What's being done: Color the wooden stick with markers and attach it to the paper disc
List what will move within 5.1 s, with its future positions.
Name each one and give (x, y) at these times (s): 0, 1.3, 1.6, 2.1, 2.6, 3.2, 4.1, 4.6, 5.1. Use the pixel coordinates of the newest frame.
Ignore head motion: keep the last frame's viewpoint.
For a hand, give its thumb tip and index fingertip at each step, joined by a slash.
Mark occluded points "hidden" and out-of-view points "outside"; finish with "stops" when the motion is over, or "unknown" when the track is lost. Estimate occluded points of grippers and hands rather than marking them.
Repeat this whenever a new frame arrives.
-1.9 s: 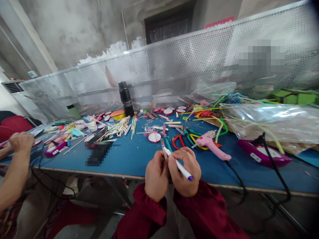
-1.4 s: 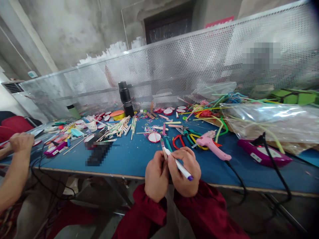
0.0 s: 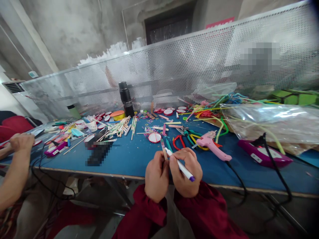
white marker with purple end: (180, 165) (179, 166) (179, 166) (178, 166) (177, 166) (177, 166) (176, 164) (173, 162) (172, 162)

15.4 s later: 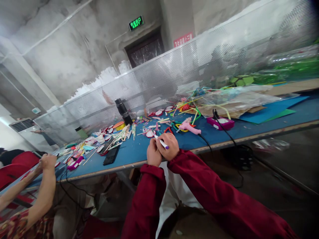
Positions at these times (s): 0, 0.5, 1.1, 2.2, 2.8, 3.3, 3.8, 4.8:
white marker with purple end: (162, 142) (162, 142) (163, 142) (164, 132) (168, 134) (166, 137) stops
right hand: (157, 139)/(158, 141) (157, 139)/(158, 141) (158, 139)/(156, 138) (159, 135)/(159, 131) (163, 132)/(163, 133) (161, 135)/(162, 137) stops

